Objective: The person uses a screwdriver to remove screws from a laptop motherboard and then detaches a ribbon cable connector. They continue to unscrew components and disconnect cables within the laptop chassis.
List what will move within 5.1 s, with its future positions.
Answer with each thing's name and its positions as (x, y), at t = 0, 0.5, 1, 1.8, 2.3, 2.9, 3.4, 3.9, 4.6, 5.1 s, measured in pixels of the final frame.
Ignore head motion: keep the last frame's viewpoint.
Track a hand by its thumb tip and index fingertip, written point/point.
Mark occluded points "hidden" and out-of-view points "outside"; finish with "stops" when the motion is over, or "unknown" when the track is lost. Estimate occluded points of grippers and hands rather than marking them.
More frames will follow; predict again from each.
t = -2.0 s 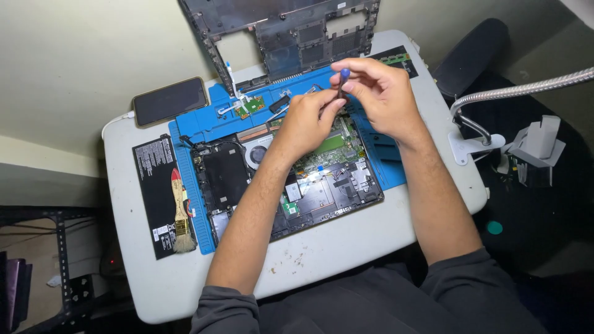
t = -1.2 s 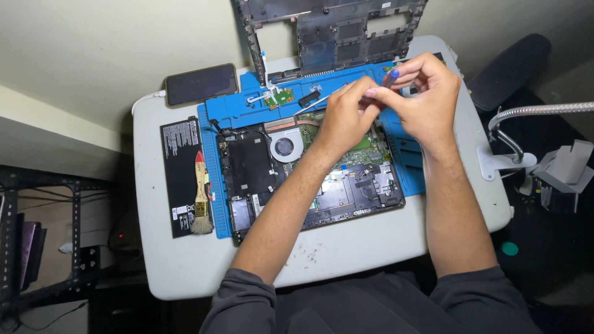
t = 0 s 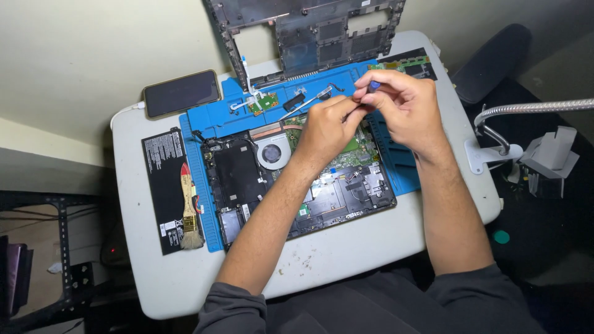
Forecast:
black precision screwdriver with blue cap: (368, 95) (370, 93) (368, 85) (362, 87) (363, 87) (361, 83) (358, 88) (364, 86) (367, 84) (347, 93)
left hand: (366, 109)/(366, 110) (360, 108)/(369, 112) (366, 100)/(372, 92) (359, 102)/(365, 95) (359, 100)/(366, 101) (363, 99)/(367, 91) (357, 98)/(367, 83) (369, 95)/(361, 100) (367, 95)/(369, 100) (350, 105)/(347, 104)
right hand: (361, 94)/(360, 82) (357, 97)/(372, 76) (359, 83)/(370, 60) (353, 87)/(362, 65) (367, 85)/(357, 60) (358, 85)/(361, 70) (362, 81)/(359, 64) (368, 82)/(360, 65) (362, 81)/(371, 70) (350, 89)/(340, 71)

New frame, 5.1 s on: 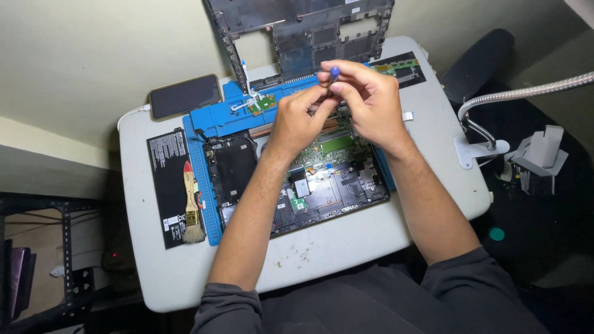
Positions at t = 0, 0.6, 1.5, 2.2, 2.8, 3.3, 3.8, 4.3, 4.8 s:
black precision screwdriver with blue cap: (331, 87) (321, 93) (327, 92) (326, 95) (327, 93) (331, 94) (330, 93) (282, 97) (154, 217)
left hand: (336, 100)/(333, 99) (326, 102)/(323, 105) (320, 107)/(316, 108) (322, 106)/(328, 100) (330, 108)/(328, 101) (324, 107)/(329, 108) (320, 104)/(325, 113) (288, 98)/(296, 93) (148, 230)/(143, 239)
right hand: (333, 82)/(323, 66) (320, 87)/(310, 73) (310, 95)/(328, 80) (333, 93)/(317, 73) (326, 92)/(320, 81) (316, 99)/(333, 85) (314, 94)/(336, 88) (327, 112)/(348, 80) (345, 172)/(349, 165)

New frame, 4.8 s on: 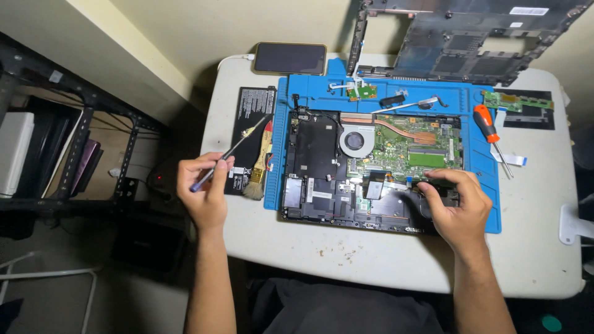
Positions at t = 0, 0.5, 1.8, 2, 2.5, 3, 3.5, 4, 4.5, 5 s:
black precision screwdriver with blue cap: (230, 151) (266, 163) (284, 167) (314, 188) (327, 191) (325, 196) (323, 197) (324, 197) stops
left hand: (222, 161)/(214, 167) (269, 161)/(266, 169) (262, 178)/(258, 182) (288, 190)/(286, 198) (301, 194)/(295, 190) (306, 197)/(296, 195) (307, 200)/(297, 198) (309, 201)/(300, 201) (316, 202)/(305, 201) (323, 206)/(315, 204)
right hand: (422, 181)/(430, 175) (416, 178)/(421, 178) (407, 183)/(414, 170) (389, 187)/(397, 168) (395, 185)/(393, 188) (397, 189)/(393, 190) (400, 189)/(397, 189) (404, 190)/(403, 193) (377, 198)/(385, 199) (385, 189)/(380, 194)

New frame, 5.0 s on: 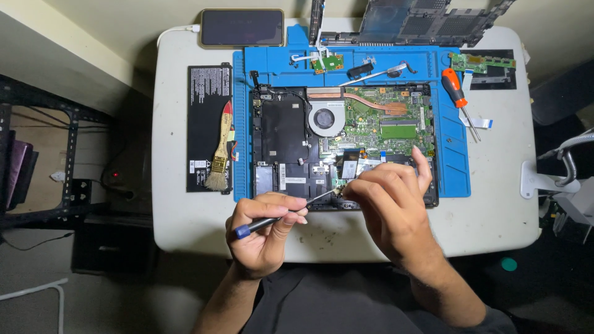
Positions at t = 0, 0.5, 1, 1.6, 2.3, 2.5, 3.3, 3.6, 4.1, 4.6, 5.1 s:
black precision screwdriver with blue cap: (293, 209) (295, 209) (301, 206) (278, 192) (279, 208) (278, 208) (251, 132) (290, 74) (301, 64) (301, 68) (309, 65)
left hand: (290, 215)/(281, 214) (300, 215)/(290, 213) (306, 207)/(302, 211) (272, 198)/(268, 200) (254, 212)/(245, 211) (253, 212)/(243, 211) (240, 131)/(232, 130) (292, 63)/(288, 65) (305, 53)/(298, 54) (306, 54)/(301, 56) (319, 59)/(321, 55)
right hand: (355, 187)/(350, 192) (348, 184)/(350, 184) (347, 181)/(344, 180) (370, 176)/(372, 178) (366, 186)/(383, 174) (365, 185)/(382, 175) (383, 150)/(398, 122) (369, 150)/(380, 128) (387, 141)/(398, 121) (421, 129)/(432, 123) (376, 137)/(386, 140)

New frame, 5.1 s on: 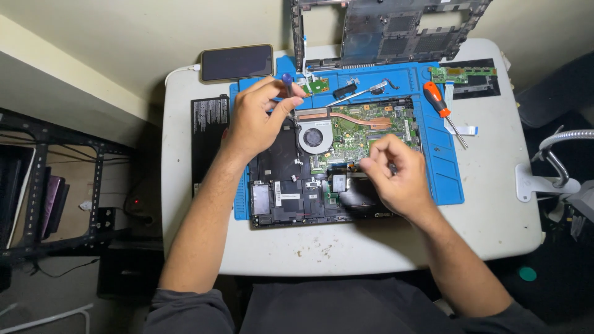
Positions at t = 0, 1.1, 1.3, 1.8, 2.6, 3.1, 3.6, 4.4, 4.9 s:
black precision screwdriver with blue cap: (291, 100) (303, 96) (304, 94) (301, 94) (302, 95) (293, 99) (298, 99) (292, 98) (296, 107)
left hand: (298, 95)/(301, 91) (297, 105)/(306, 107) (304, 101)/(308, 102) (306, 105)/(303, 104) (298, 107)/(297, 111) (303, 108)/(298, 89) (301, 112)/(294, 103) (298, 106)/(298, 100) (298, 113)/(296, 122)
right hand: (360, 158)/(371, 161) (293, 98)/(286, 80) (296, 93)/(287, 69) (300, 93)/(293, 68) (286, 104)/(293, 83) (281, 105)/(293, 88) (277, 107)/(301, 90) (289, 98)/(289, 83) (284, 111)/(286, 97)

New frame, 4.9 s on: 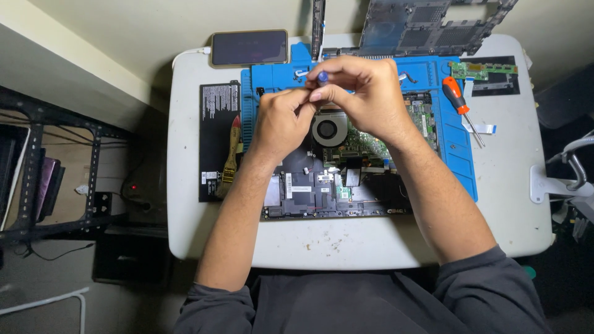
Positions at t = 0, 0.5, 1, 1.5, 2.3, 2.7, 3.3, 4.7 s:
black precision screwdriver with blue cap: (318, 90) (318, 85) (321, 90) (316, 89) (316, 87) (274, 148) (283, 178) (288, 177)
left hand: (317, 98)/(314, 106) (316, 93)/(319, 93) (314, 101)/(322, 104) (314, 97)/(319, 92) (309, 100)/(323, 91) (250, 147)/(252, 141) (266, 172)/(265, 171) (274, 166)/(272, 170)
right hand: (308, 93)/(311, 79) (301, 90)/(324, 80) (310, 95)/(323, 79) (302, 94)/(323, 82) (302, 92)/(322, 81) (342, 162)/(341, 143) (343, 180)/(338, 179) (348, 192)/(347, 192)

